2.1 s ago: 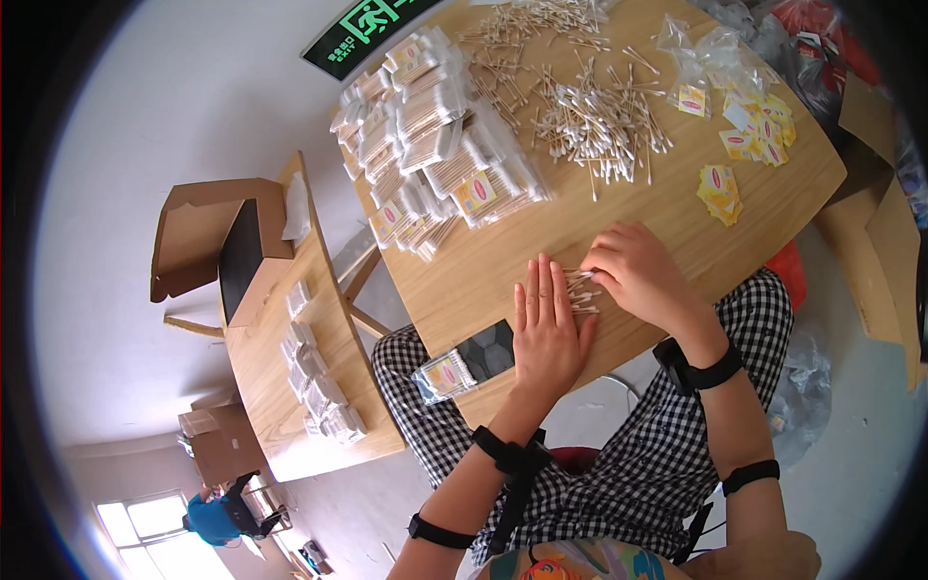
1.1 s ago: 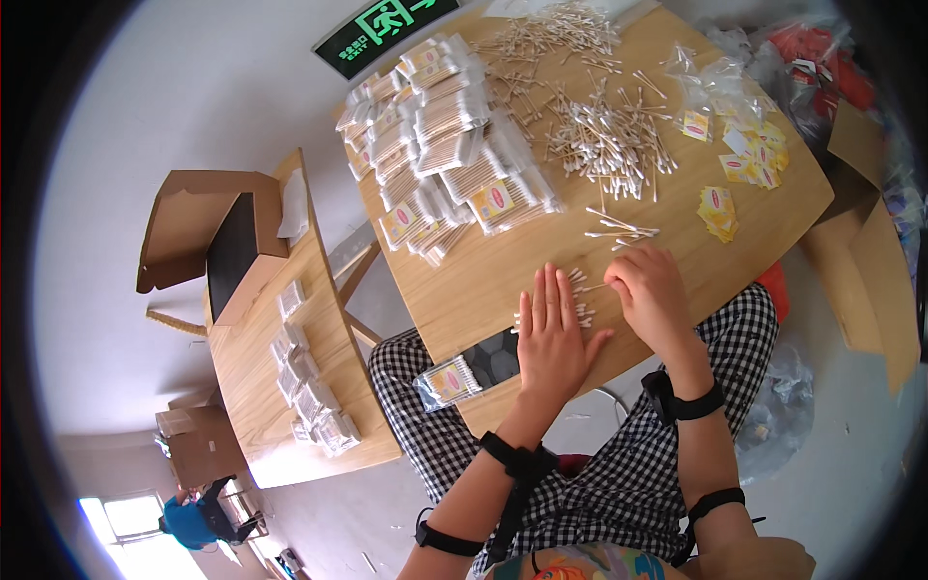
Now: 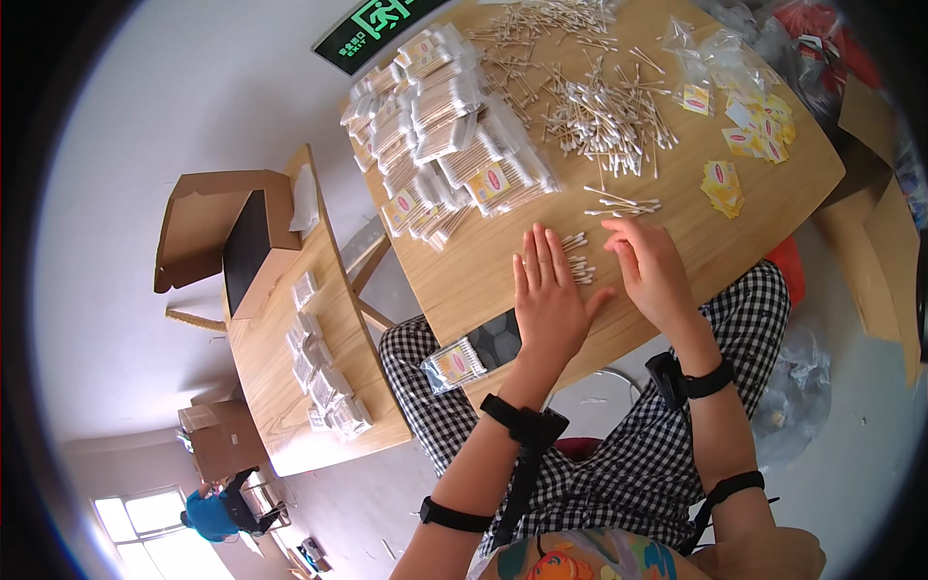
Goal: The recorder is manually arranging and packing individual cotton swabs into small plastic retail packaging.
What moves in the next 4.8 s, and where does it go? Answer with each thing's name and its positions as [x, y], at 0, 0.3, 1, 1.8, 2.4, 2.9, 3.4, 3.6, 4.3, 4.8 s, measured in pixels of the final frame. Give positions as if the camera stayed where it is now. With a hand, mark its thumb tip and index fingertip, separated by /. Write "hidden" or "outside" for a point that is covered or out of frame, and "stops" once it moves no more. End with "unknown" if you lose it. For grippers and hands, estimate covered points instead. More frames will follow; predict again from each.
row of cotton swabs: [574, 261] [586, 297] [585, 287] [557, 246] [569, 286] [565, 286] [558, 295] [559, 298] [560, 290] [564, 287]
left hand: [612, 293]/[549, 239] [626, 329]/[562, 272] [615, 312]/[557, 260] [601, 290]/[534, 237] [606, 335]/[540, 273] [599, 336]/[540, 276] [564, 340]/[551, 325] [550, 344]/[539, 341] [561, 320]/[557, 314] [561, 317]/[558, 311]
right hand: [620, 244]/[610, 225] [612, 249]/[605, 234] [604, 292]/[602, 287] [612, 258]/[608, 247] [591, 306]/[590, 295] [585, 309]/[590, 306] [606, 313]/[610, 305] [611, 308]/[616, 304] [600, 317]/[607, 308] [598, 314]/[606, 310]

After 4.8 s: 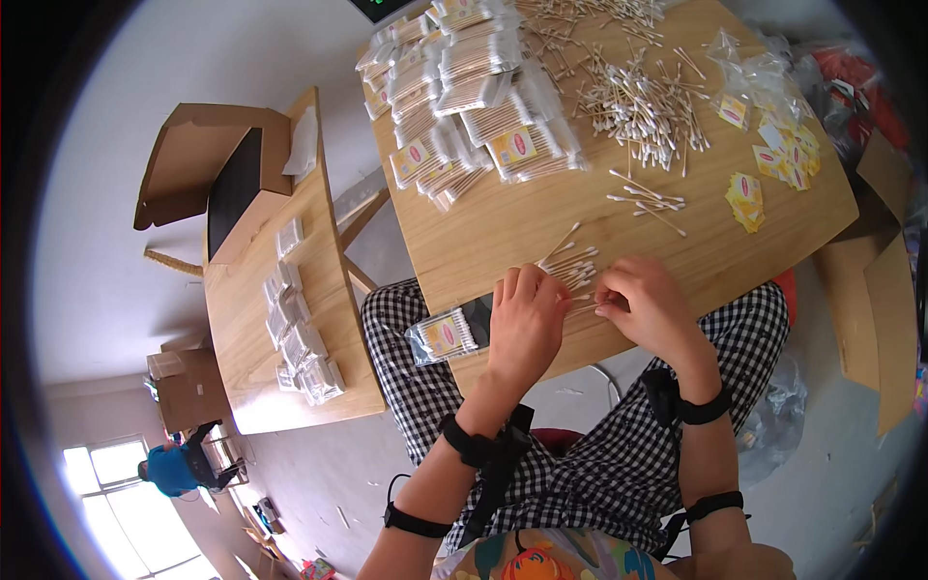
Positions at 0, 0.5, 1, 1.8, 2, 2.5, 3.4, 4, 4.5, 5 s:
row of cotton swabs: [571, 271] [565, 274] [578, 278] [589, 284] [586, 273] [557, 282] [577, 283] [581, 281] [581, 278] hidden
left hand: [563, 302]/[561, 295] [581, 317]/[575, 303] [597, 300]/[555, 233] [625, 336]/[571, 257] [613, 306]/[558, 235] [500, 289]/[482, 250] [615, 319]/[548, 249] [615, 321]/[557, 252] [617, 320]/[557, 252] unknown
right hand: [602, 305]/[612, 302] [613, 282]/[617, 268] [630, 256]/[633, 232] [617, 254]/[614, 233] [610, 243]/[610, 222] [604, 239]/[582, 209] [633, 229]/[605, 210] [621, 286]/[618, 300] [621, 282]/[614, 296] [618, 280]/[612, 294]

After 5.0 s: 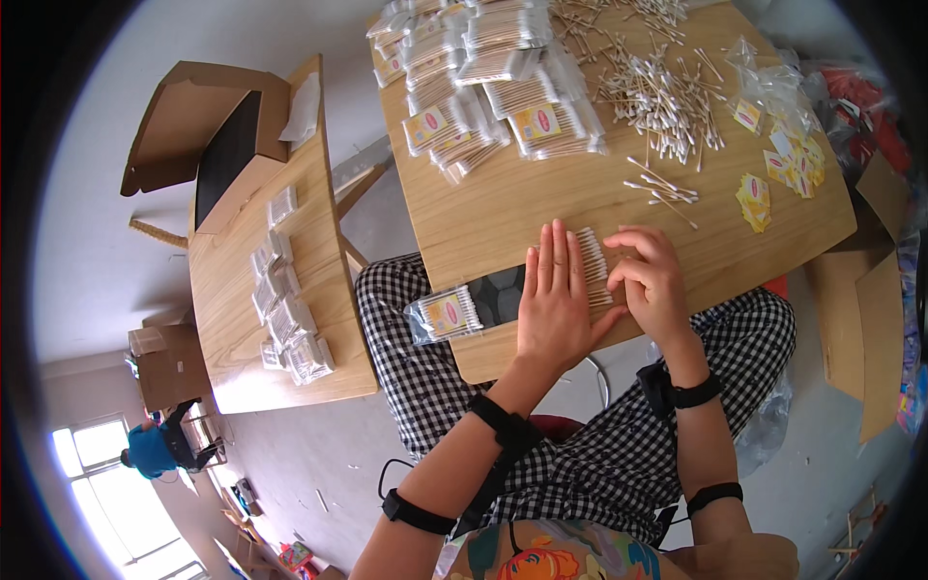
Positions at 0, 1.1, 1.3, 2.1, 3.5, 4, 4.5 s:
row of cotton swabs: hidden hidden hidden [595, 284] [595, 287] [593, 286] [574, 292]
few spare cotton swabs: hidden hidden hidden [588, 242] [578, 224] stops
single cotton swab: hidden hidden hidden hidden [596, 246] [829, 273] hidden
right hand: [626, 268]/[620, 281] [628, 258]/[619, 267] [628, 254]/[617, 259] [627, 247]/[614, 247] [627, 244]/[631, 243] [824, 301]/[828, 293] [619, 254]/[633, 212]

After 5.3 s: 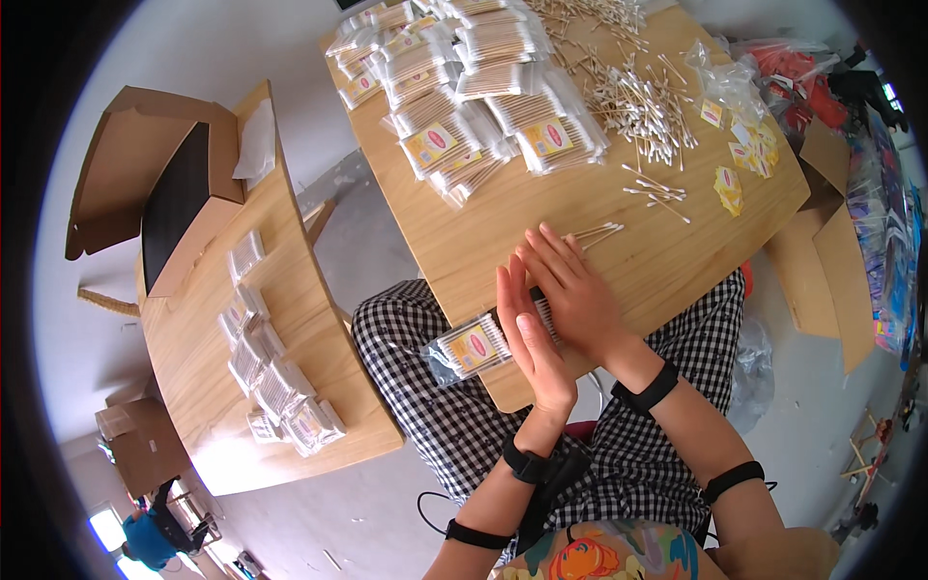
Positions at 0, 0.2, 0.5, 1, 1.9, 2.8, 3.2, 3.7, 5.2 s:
row of cotton swabs: [547, 315] [550, 318] [529, 316] [526, 315] [541, 307] [556, 299] [558, 299] hidden hidden
left hand: [519, 315]/[500, 266] [497, 314]/[477, 273] [437, 304]/[433, 311] [451, 307]/[449, 313] [523, 361]/[518, 359] [600, 347]/[538, 289] [604, 348]/[536, 287] unknown
right hand: [539, 291]/[527, 247] [545, 284]/[528, 243] [539, 277]/[514, 237] [537, 271]/[505, 234] [559, 340]/[561, 335] [660, 294]/[653, 287] [592, 297]/[586, 310] [596, 294]/[584, 302] [590, 291]/[574, 289]

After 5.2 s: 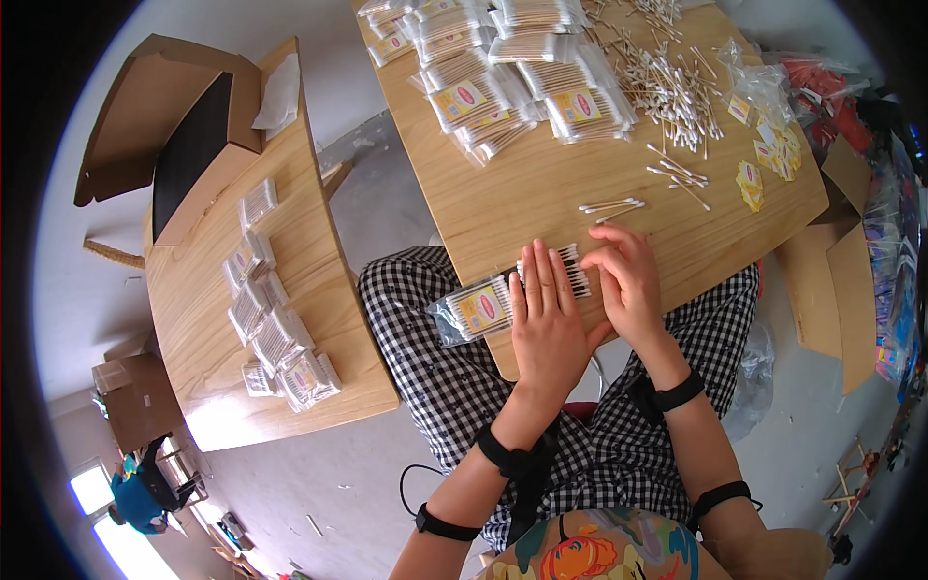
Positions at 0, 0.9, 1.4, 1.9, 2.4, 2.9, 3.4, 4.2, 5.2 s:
row of cotton swabs: hidden hidden [575, 270] [581, 282] [570, 287] [570, 297] [548, 298] [552, 298] [515, 294]
clear swab packet with yellow label: [474, 310] [474, 310] [474, 310] [474, 310] [474, 310] [474, 310] [474, 310] [474, 310] [494, 304]

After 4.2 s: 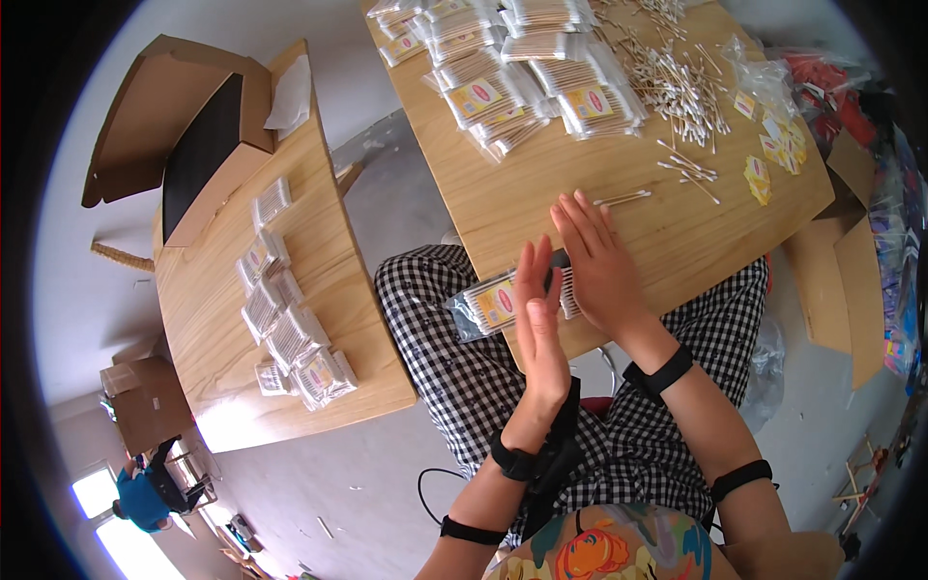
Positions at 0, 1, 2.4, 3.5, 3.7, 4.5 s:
row of cotton swabs: [567, 293] [530, 289] [519, 295] hidden hidden hidden
clear swab packet with yellow label: [486, 306] [509, 299] stops
small bunch of loose cotton swabs: [687, 168] [687, 168] [687, 168] [681, 167] [665, 183] [665, 195]
left hand: [526, 301]/[524, 243] [467, 250]/[489, 272] [518, 320]/[491, 270] [647, 235]/[656, 198] [645, 181]/[647, 154] [634, 135]/[633, 128]
right hand: [571, 256]/[559, 207] [545, 244]/[520, 204] [572, 237]/[537, 206] [684, 182]/[684, 176] [673, 192]/[675, 192] [672, 201]/[666, 201]

